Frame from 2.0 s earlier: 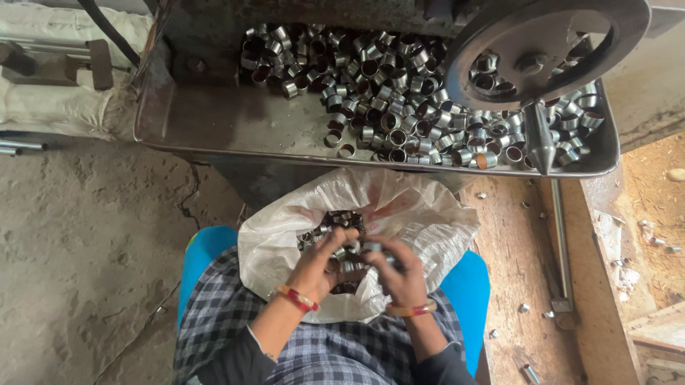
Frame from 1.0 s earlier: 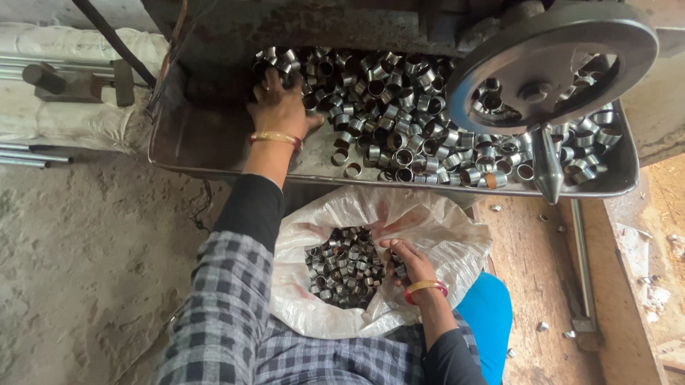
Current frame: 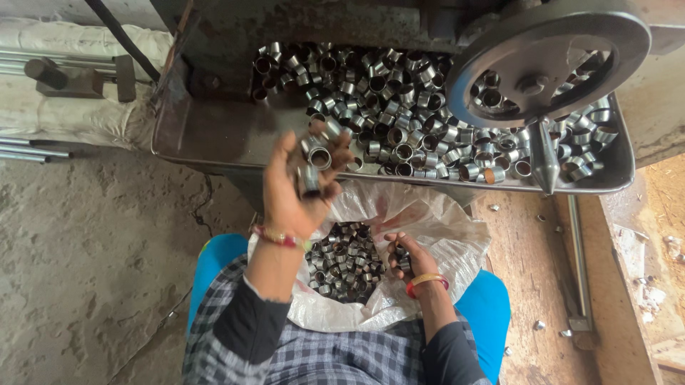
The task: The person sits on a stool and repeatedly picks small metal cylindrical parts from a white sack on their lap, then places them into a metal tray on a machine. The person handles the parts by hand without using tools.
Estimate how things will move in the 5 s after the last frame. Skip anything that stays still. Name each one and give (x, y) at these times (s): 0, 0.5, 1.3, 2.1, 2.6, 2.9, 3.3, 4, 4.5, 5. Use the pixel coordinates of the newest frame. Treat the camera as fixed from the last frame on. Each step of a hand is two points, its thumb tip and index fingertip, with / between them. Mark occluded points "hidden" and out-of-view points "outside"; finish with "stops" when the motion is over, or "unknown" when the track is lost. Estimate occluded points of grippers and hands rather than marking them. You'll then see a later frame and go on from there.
handful of steel rings: (401, 258) (401, 262) (392, 261) (394, 259) (397, 259) (394, 262) (353, 285) (342, 283) (340, 271) (342, 276)
handful of steel rings: (318, 156) (348, 230) hidden hidden hidden hidden hidden hidden hidden hidden
handful of steel rings: (343, 155) (343, 155) (337, 167) (355, 131) (345, 255) (339, 273) hidden hidden hidden hidden
handful of steel rings: hidden hidden hidden hidden hidden hidden hidden (491, 167) (450, 143) (401, 231)
left hand: (288, 134)/(320, 126) (353, 241)/(359, 223) (356, 163)/(347, 152) (355, 135)/(355, 126) (334, 248)/(346, 250) (351, 273)/(345, 269) (339, 252)/(362, 262) (348, 257)/(360, 264) (338, 247)/(352, 250) (339, 251)/(358, 251)
right hand: (402, 233)/(389, 238) (403, 235)/(386, 240) (399, 241)/(383, 240) (398, 239)/(384, 240) (403, 239)/(388, 239) (399, 242)/(385, 242) (339, 297)/(345, 264) (433, 168)/(491, 133) (436, 137)/(448, 121) (417, 194)/(410, 197)

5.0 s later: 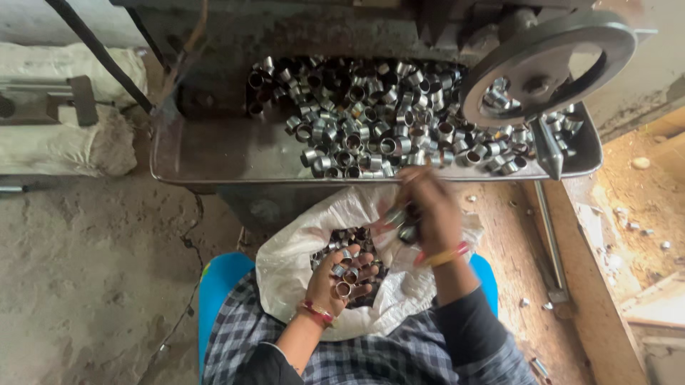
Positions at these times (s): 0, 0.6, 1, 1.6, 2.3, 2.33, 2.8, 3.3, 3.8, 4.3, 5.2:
handful of steel rings: (345, 275) (348, 290) (356, 285) (359, 283) hidden hidden hidden hidden hidden hidden hidden
handful of steel rings: (405, 221) (380, 254) (385, 257) (388, 254) (386, 257) (388, 257) (371, 259) (380, 261) (386, 249) (397, 254) (391, 253)
handful of steel rings: hidden hidden hidden hidden (306, 155) (306, 155) (306, 155) (307, 147) (306, 142) (306, 131) (357, 262)
left hand: (339, 251)/(357, 248) (352, 272)/(358, 263) (345, 261)/(367, 265) (361, 297)/(373, 262) (335, 280)/(345, 252) (335, 278)/(345, 251) (390, 261)/(390, 245) (356, 161)/(311, 122) (334, 160)/(314, 131) (324, 140)/(318, 130) (349, 255)/(358, 250)
right hand: (416, 184)/(409, 188) (384, 231)/(375, 231) (388, 235)/(378, 238) (388, 228)/(378, 234) (388, 226)/(380, 232) (386, 228)/(378, 235) (369, 252)/(354, 245) (382, 229)/(371, 241) (388, 222)/(381, 226) (409, 231)/(387, 230) (401, 240)/(378, 237)

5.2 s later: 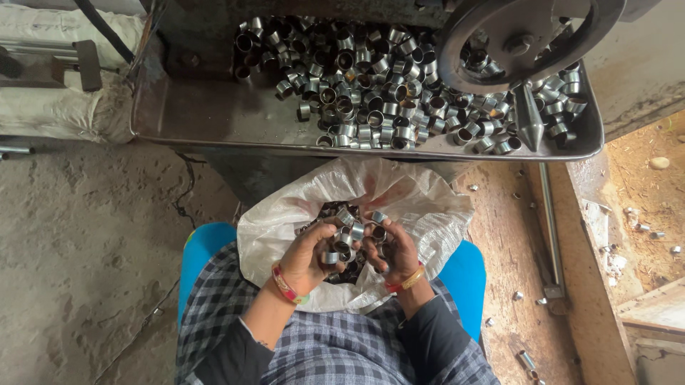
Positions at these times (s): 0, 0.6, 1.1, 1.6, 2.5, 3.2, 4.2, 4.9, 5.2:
handful of steel rings: (379, 232) (392, 227) (395, 225) (391, 227) (369, 244) (352, 249) hidden hidden hidden
handful of steel rings: (342, 237) (338, 236) (336, 236) (329, 247) hidden hidden hidden hidden hidden
single steel ring: (379, 217) (392, 212) (394, 210) (389, 211) (377, 218) (388, 218) (531, 202) (491, 197) (436, 209)
left hand: (332, 227)/(343, 223) (326, 236)/(346, 223) (326, 244)/(345, 222) (339, 248)/(333, 239) (342, 237)/(360, 243) (331, 227)/(355, 234) (322, 113)/(320, 118) stops
right hand: (389, 220)/(368, 216) (401, 214)/(380, 209) (403, 212)/(383, 209) (398, 214)/(378, 210) (387, 222)/(363, 217) (396, 220)/(378, 214) (521, 202)/(544, 204) (503, 206)/(521, 203) (484, 200)/(486, 192)

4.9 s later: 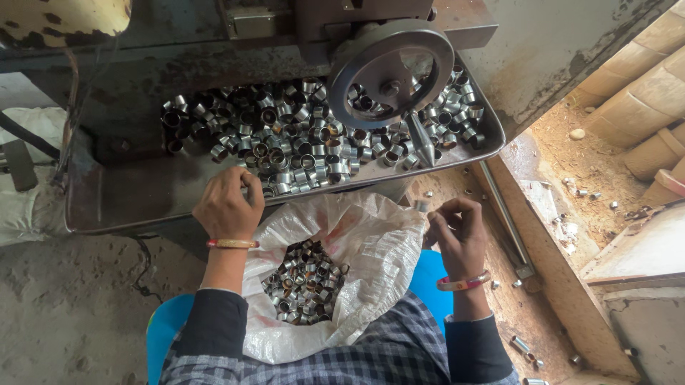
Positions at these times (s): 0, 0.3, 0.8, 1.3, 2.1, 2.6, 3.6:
single steel ring: (422, 206) (384, 228) stops
handful of steel rings: hidden (439, 138) (443, 136) (434, 138) (426, 134) (312, 249) (325, 299)
left hand: (244, 171)/(245, 176) (243, 170)/(244, 176) (244, 175)/(245, 178) (244, 174)/(246, 179) (248, 177)/(248, 184) (279, 235)/(306, 232) (338, 299)/(345, 285)
right hand: (433, 213)/(447, 206) (420, 210)/(422, 202) (439, 146)/(440, 132) (437, 144)/(431, 133) (413, 137)/(414, 129) (321, 255)/(317, 233) (353, 300)/(334, 269)

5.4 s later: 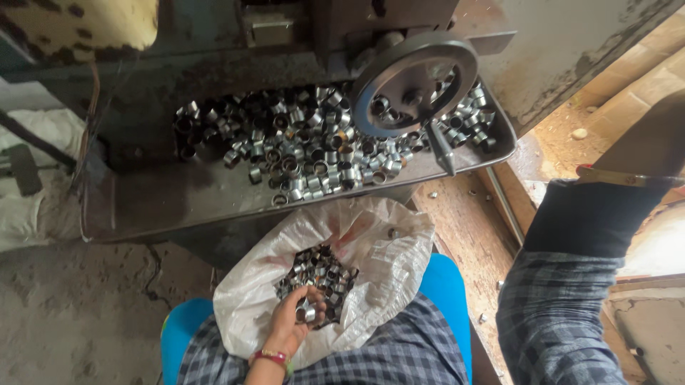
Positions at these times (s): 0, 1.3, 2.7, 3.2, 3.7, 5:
handful of steel rings: (307, 311) (310, 308) (310, 304) (322, 312) (320, 310) (310, 293)
handful of steel rings: hidden hidden (471, 121) (471, 121) (463, 106) (425, 132)
left hand: (303, 288)/(312, 290) (309, 286)/(316, 289) (307, 281)/(320, 285) (330, 299)/(332, 293) (323, 298)/(326, 293) (295, 276)/(311, 273)
right hand: outside outside (340, 280)/(338, 269) (361, 257)/(349, 249) (445, 100)/(456, 75) (448, 96)/(428, 103)

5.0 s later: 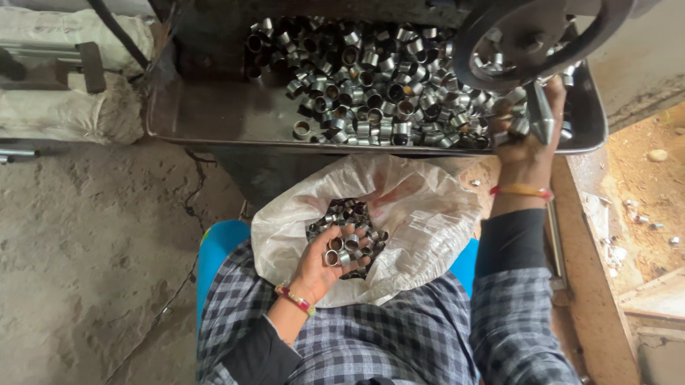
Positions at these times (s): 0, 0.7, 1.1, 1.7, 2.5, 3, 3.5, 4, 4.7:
handful of steel rings: (344, 250) (341, 242) (354, 267) (344, 266) (335, 215) hidden hidden hidden hidden
handful of steel rings: (516, 113) (417, 231) (391, 279) (401, 323) (393, 338) (397, 317) (401, 295) (401, 287) (439, 247)
left hand: (334, 230)/(348, 231) (352, 240)/(356, 227) (374, 278)/(373, 245) (339, 252)/(353, 241) (351, 218)/(339, 206) (345, 253)/(354, 259) (370, 289)/(380, 300) (370, 276)/(393, 286) (364, 271)/(387, 262)
right hand: (558, 79)/(530, 81) (438, 205)/(404, 210) (402, 255)/(376, 262) (408, 300)/(382, 305) (397, 305)/(372, 313) (403, 286)/(373, 291) (419, 274)/(399, 269) (426, 261)/(408, 256) (458, 240)/(436, 235)

